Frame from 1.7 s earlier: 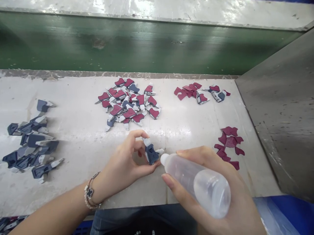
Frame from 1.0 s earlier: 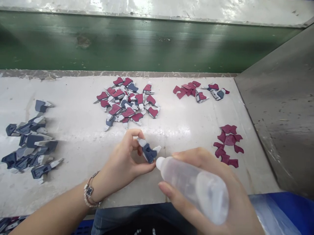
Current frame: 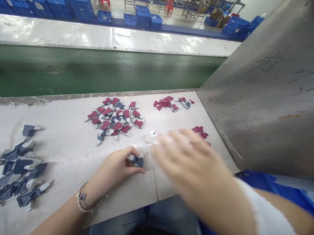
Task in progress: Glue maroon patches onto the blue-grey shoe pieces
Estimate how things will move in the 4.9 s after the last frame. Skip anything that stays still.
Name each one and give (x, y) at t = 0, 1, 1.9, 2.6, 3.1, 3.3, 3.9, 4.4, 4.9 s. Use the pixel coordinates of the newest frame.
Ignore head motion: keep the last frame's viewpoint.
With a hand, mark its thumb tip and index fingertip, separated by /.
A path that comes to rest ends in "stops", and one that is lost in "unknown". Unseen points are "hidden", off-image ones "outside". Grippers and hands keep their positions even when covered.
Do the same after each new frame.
blue-grey shoe piece: (137, 161) (142, 169) (148, 172) (151, 180) (151, 187) (151, 187) (152, 178) (152, 187) (133, 163)
maroon patch: hidden (189, 141) (170, 170) (154, 181) (154, 188) (154, 192) (156, 183) (144, 172) (134, 163)
left hand: (144, 167)/(137, 160) (144, 174)/(138, 169) (151, 176)/(146, 171) (156, 186)/(153, 179) (153, 192)/(150, 187) (153, 192)/(150, 188) (152, 185)/(147, 175) (157, 191)/(149, 194) (138, 166)/(132, 163)
right hand: (165, 160)/(154, 146) (189, 143)/(189, 142) (173, 164)/(174, 167) (156, 174)/(157, 175) (157, 178)/(151, 182) (155, 179)/(154, 186) (155, 179)/(156, 182) (155, 191)/(154, 193) (155, 162)/(151, 152)

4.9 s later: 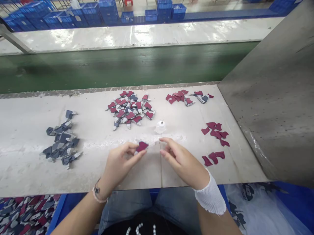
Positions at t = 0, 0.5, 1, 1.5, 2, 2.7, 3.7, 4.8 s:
clear plastic glue bottle: (160, 127) (162, 127) (177, 134) (174, 138) (168, 151) (165, 155) (170, 161) (168, 161)
blue-grey shoe piece: (141, 147) (133, 129) stops
blue-grey shoe piece: (70, 159) (71, 159) (133, 147) (146, 140) (147, 148) (147, 147) (148, 146) (150, 149)
maroon patch: (142, 147) (133, 128) stops
left hand: (145, 150)/(140, 147) (75, 157)/(76, 153) (137, 139)/(139, 135) (152, 153)/(146, 136) (153, 160)/(147, 146) (152, 160)/(148, 145) (153, 158)/(148, 144) (151, 161)/(149, 147)
right hand: (161, 149)/(159, 140) (159, 133)/(159, 122) (178, 138)/(175, 126) (163, 146)/(165, 134) (155, 155)/(159, 144) (152, 154)/(156, 153) (154, 160)/(161, 159) (150, 159)/(157, 158)

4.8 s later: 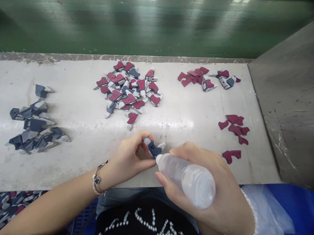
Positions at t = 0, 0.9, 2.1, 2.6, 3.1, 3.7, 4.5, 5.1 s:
clear plastic glue bottle: (187, 179) (171, 124) (166, 123) stops
blue-grey shoe piece: (155, 149) (157, 154) (172, 167) (170, 165) (165, 164) (167, 170) (168, 173) (170, 179)
maroon patch: (227, 157) (227, 157) (203, 167) (179, 169) (163, 162) (161, 157) (161, 165) (160, 175)
left hand: (154, 161)/(153, 143) (160, 167)/(147, 145) (161, 162)/(157, 151) (161, 158)/(153, 151) (162, 159)/(155, 154) (162, 161)/(156, 155) (160, 169)/(157, 163) (162, 175)/(160, 172)
right hand: (158, 172)/(170, 171) (166, 128)/(164, 109) (202, 167)/(200, 162) (181, 170)/(172, 167) (166, 154)/(169, 159) (166, 148)/(170, 153) (164, 162)/(161, 166) (164, 165)/(174, 178)

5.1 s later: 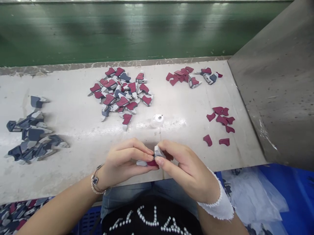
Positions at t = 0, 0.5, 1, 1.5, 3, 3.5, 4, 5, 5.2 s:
clear plastic glue bottle: (158, 120) (158, 120) (158, 120) (158, 120) (163, 124) (189, 143) (213, 156) (175, 152) (176, 155)
blue-grey shoe piece: (153, 157) (150, 147) (149, 153) (150, 165) (72, 113) stops
blue-grey shoe piece: hidden hidden hidden hidden (42, 151) (72, 138) (142, 152) (142, 146) (143, 148)
maroon patch: (153, 163) (153, 153) hidden hidden hidden hidden hidden hidden hidden
left hand: (156, 166)/(153, 162) (153, 155)/(150, 155) (160, 163)/(159, 164) (159, 172)/(162, 172) (48, 153)/(48, 145) (73, 141)/(75, 134) (154, 141)/(154, 138) (148, 152)/(140, 139) (146, 152)/(141, 140)
right hand: (157, 156)/(166, 166) (154, 148)/(152, 152) (156, 156)/(154, 159) (160, 169)/(152, 168) (158, 127)/(163, 112) (198, 149)/(178, 136) (226, 171)/(206, 154) (149, 154)/(161, 145) (149, 155)/(160, 146)

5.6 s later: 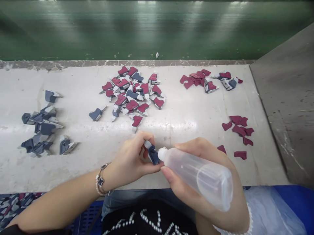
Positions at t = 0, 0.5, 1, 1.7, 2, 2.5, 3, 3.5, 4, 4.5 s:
clear plastic glue bottle: (198, 176) (192, 187) (196, 190) (202, 179) (203, 180) (205, 182) (189, 147) (180, 127) (172, 126) (172, 126)
blue-grey shoe piece: (153, 154) (152, 152) (152, 151) (153, 151) (153, 151) (153, 151) (149, 151) (151, 139) (157, 148) (160, 152)
maroon patch: (222, 149) (222, 149) (222, 149) (222, 149) (222, 149) (222, 149) (222, 149) (222, 149) (226, 149) (202, 153)
left hand: (158, 161)/(152, 148) (154, 161)/(151, 145) (156, 159)/(149, 143) (161, 159)/(152, 145) (159, 158)/(151, 144) (161, 159)/(152, 144) (165, 168)/(147, 145) (162, 153)/(151, 136) (162, 155)/(157, 144) (163, 157)/(158, 150)
right hand: (164, 165)/(178, 159) (155, 177)/(176, 176) (159, 180)/(175, 177) (167, 169)/(177, 166) stops

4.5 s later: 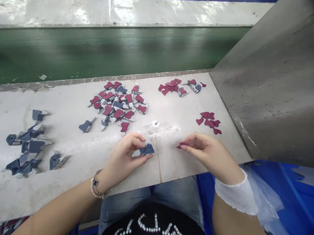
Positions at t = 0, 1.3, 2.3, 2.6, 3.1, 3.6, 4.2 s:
blue-grey shoe piece: (146, 149) (142, 157) (146, 147) (143, 157) (145, 158) stops
maroon patch: (181, 146) (145, 160) (143, 152) hidden hidden hidden hidden
left hand: (149, 154)/(144, 148) (151, 167)/(142, 160) (146, 157)/(142, 147) (147, 162)/(140, 159) (148, 162)/(141, 160) (149, 167)/(142, 163) (148, 164)/(141, 163)
right hand: (181, 144)/(182, 145) (146, 152)/(145, 155) (150, 154)/(142, 147) (155, 160)/(137, 150) (148, 161)/(137, 158) (147, 164)/(138, 156) (149, 160)/(141, 163)

